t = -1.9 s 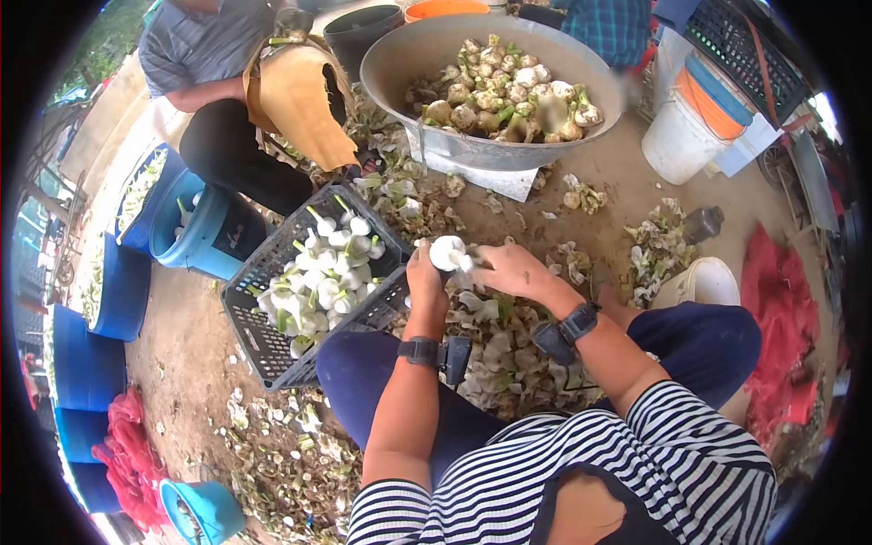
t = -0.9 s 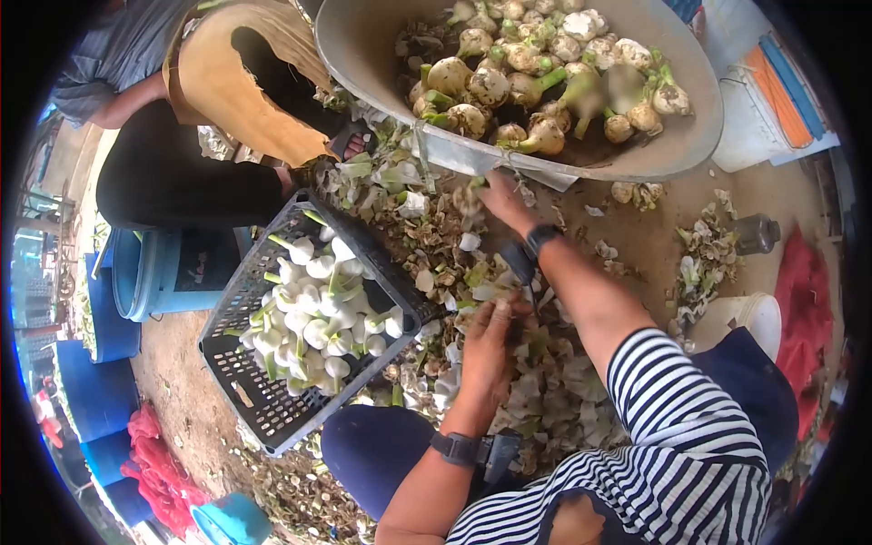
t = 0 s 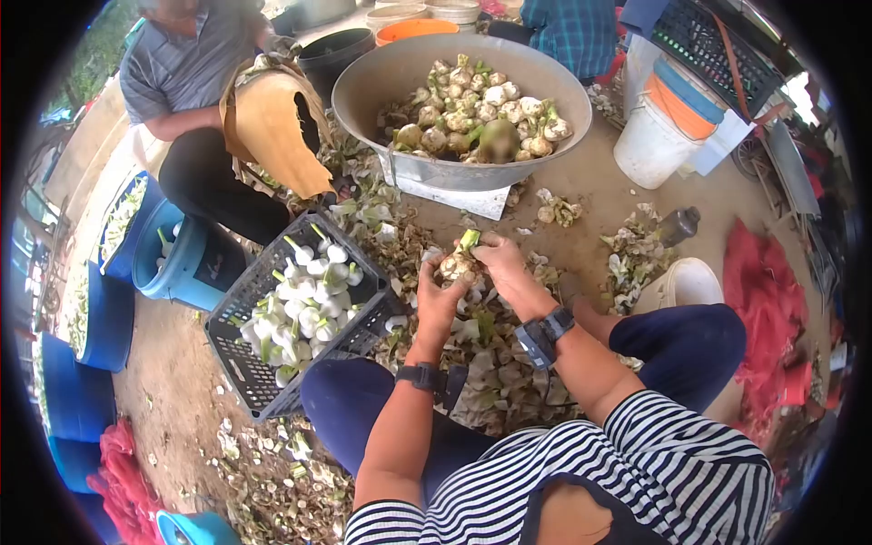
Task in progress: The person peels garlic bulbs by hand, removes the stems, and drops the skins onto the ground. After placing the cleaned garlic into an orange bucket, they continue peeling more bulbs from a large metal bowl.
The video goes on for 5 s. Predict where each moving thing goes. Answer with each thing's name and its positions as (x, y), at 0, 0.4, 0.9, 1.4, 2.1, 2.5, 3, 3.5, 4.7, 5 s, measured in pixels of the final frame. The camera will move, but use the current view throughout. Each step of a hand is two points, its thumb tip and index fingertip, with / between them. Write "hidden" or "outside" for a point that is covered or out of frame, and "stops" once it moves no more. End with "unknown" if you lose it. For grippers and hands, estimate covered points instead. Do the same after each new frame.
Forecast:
large garlic bulb with green stem: (458, 267) (452, 276) (458, 261) (455, 284) (438, 279) (430, 276) (423, 276) (438, 279) hidden hidden
small garlic bulb with green stem: hidden hidden hidden hidden hidden hidden hidden hidden (516, 237) (470, 274)
left hand: (466, 274)/(445, 256) (425, 266)/(452, 258) (467, 285)/(440, 244) (445, 276)/(435, 264) (418, 271)/(428, 263) (401, 273)/(420, 268) (414, 267)/(429, 262) (418, 262)/(434, 256) (488, 264)/(487, 267) (478, 283)/(463, 264)
right hand: (472, 249)/(463, 240) (485, 254)/(475, 247) (485, 253)/(471, 251) (469, 275)/(472, 264) (523, 248)/(516, 233) (463, 299)/(462, 261) (481, 278)/(468, 279) (479, 257)/(470, 258) (524, 228)/(525, 226) (477, 265)/(467, 261)

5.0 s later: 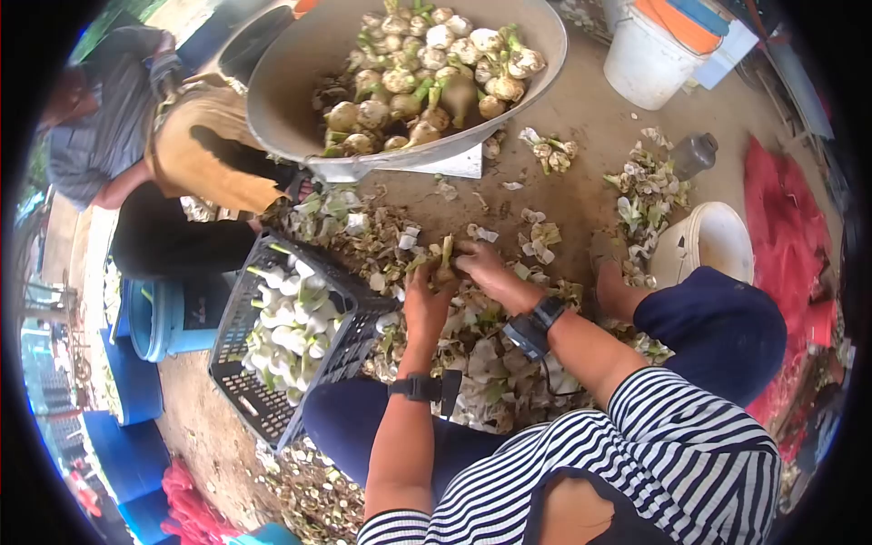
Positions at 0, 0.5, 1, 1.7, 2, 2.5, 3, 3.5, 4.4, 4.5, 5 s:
small garlic bulb with green stem: (444, 272) (445, 278) (422, 287) (433, 291) (450, 293) (416, 291) (446, 297) (430, 294) (444, 283) (451, 290) (446, 302)
left hand: (454, 284)/(433, 262) (450, 289)/(437, 269) (398, 283)/(409, 269) (426, 293)/(412, 284) (416, 288)/(422, 282) (396, 283)/(400, 273) (460, 312)/(437, 276) (418, 297)/(421, 278) (416, 291)/(423, 290) (423, 296)/(431, 297) (442, 312)/(439, 301)
right hand: (451, 259)/(440, 255) (457, 260)/(447, 252) (451, 266)/(441, 256) (446, 280)/(449, 269) (471, 277)/(462, 262) (470, 280)/(456, 261) (456, 300)/(452, 288) (444, 277)/(437, 273) (466, 255)/(455, 255) (486, 237)/(477, 237) (460, 293)/(462, 284)

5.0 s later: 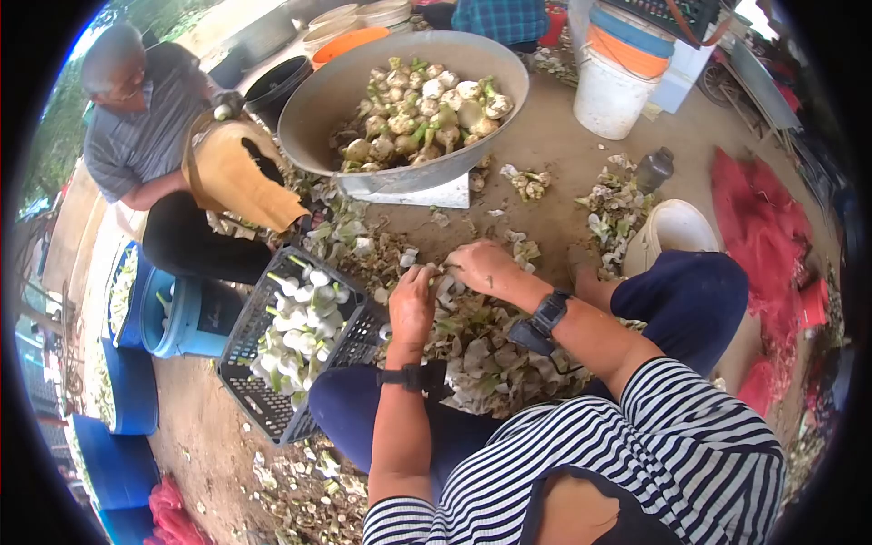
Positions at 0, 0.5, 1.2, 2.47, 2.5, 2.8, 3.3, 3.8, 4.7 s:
small garlic bulb with green stem: (441, 277) (413, 270) hidden hidden hidden hidden hidden hidden hidden
garlic bulb with green stem: hidden hidden (533, 188) (443, 272) (446, 275) (428, 268) (427, 265) (434, 270) (419, 272)
left hand: (439, 283)/(436, 273) (387, 270)/(395, 264) (413, 247)/(427, 247) (413, 268)/(416, 261) (412, 268)/(416, 261) (428, 272)/(421, 257) (446, 277)/(416, 249) (408, 264)/(424, 255) (425, 269)/(415, 268)
right hand: (452, 269)/(453, 265) (472, 244)/(459, 242) (538, 196)/(541, 186) (451, 252)/(439, 235) (451, 252)/(439, 236) (444, 247)/(433, 239) (439, 243)/(433, 241) (444, 260)/(448, 253) (440, 270)/(441, 265)

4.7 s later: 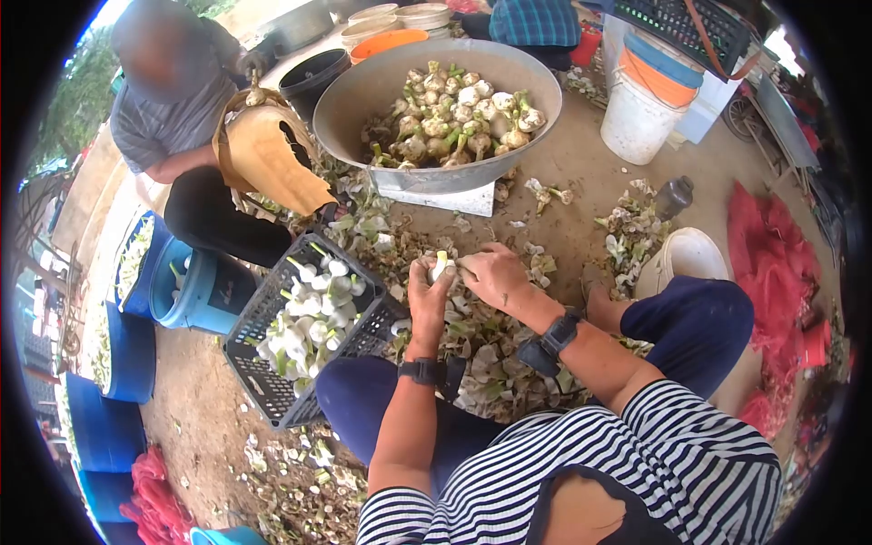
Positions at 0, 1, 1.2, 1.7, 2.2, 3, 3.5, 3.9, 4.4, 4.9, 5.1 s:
garlic bulb with green stem: (443, 271) (451, 271) (453, 263) (458, 276) (429, 271) (432, 278) (349, 275) hidden hidden hidden hidden
garlic bulb with short stem: hidden hidden hidden hidden hidden hidden hidden hidden (588, 241) (471, 269) (465, 272)
left hand: (450, 268)/(440, 267) (431, 262)/(447, 254) (456, 267)/(450, 253) (454, 272)/(442, 269) (414, 267)/(426, 261) (418, 266)/(425, 261) (368, 286)/(372, 276) (471, 257)/(483, 258) (480, 257)/(487, 260) (472, 280)/(465, 263) (471, 284)/(461, 265)
right hand: (464, 271)/(466, 266) (474, 260)/(466, 259) (471, 252)/(465, 250) (467, 269)/(465, 265) (464, 306)/(455, 303) (470, 312)/(460, 307) (500, 276)/(493, 270) (597, 221)/(597, 222) (588, 228)/(591, 225) (474, 261)/(462, 252) (474, 259)/(465, 252)

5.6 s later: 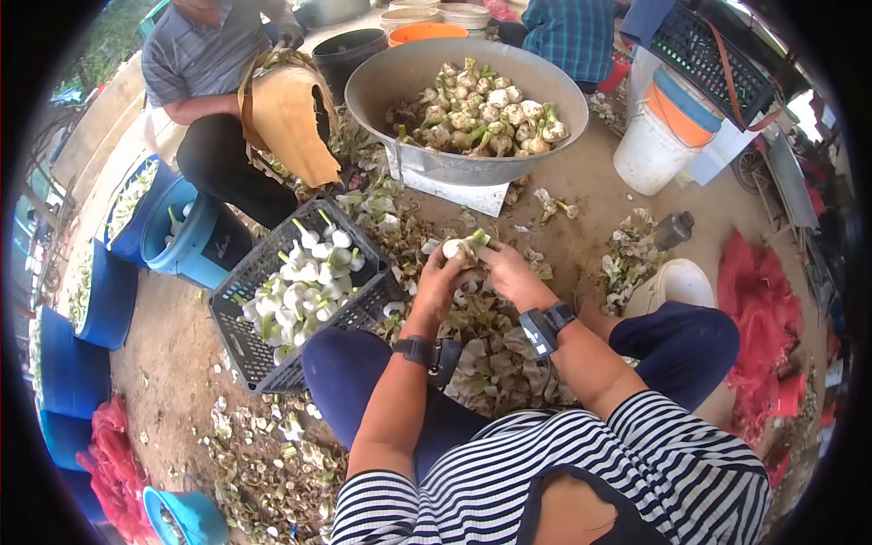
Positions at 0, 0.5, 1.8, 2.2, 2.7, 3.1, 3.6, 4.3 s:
garlic bulb with short stem: (456, 251) (458, 255) (460, 265) (439, 258) (416, 248) hidden hidden hidden
small garlic bulb with stem: (550, 207) (550, 207) (550, 207) (550, 207) (550, 207) (550, 207) (552, 205) (473, 261)
left hand: (450, 248)/(455, 241) (455, 249)/(443, 243) (440, 247)/(453, 249) (434, 247)/(442, 243) (402, 240)/(407, 235) (433, 234)/(451, 236) (483, 247)/(489, 251) (481, 260)/(472, 245)
right hand: (477, 243)/(468, 238) (470, 255)/(474, 248) (482, 260)/(471, 261) (499, 268)/(488, 267) (468, 276)/(460, 271) (546, 233)/(547, 229) (548, 212)/(548, 210) (483, 249)/(475, 245)

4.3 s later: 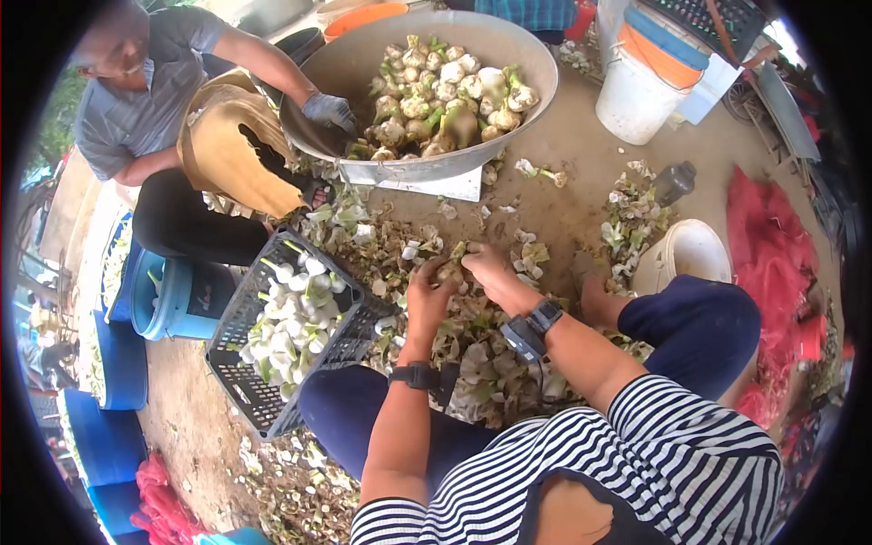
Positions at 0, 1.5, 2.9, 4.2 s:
small garlic bulb with stem: (451, 271) (417, 278) hidden hidden
small garlic bulb with thin stem: (559, 178) (559, 178) (495, 249) (431, 279)
left hand: (457, 275)/(445, 258) (390, 270)/(406, 265) (459, 265)/(453, 259) (439, 290)/(424, 274)
right hand: (459, 257)/(450, 254) (464, 290)/(456, 286) (502, 237)/(501, 238) (449, 267)/(440, 258)

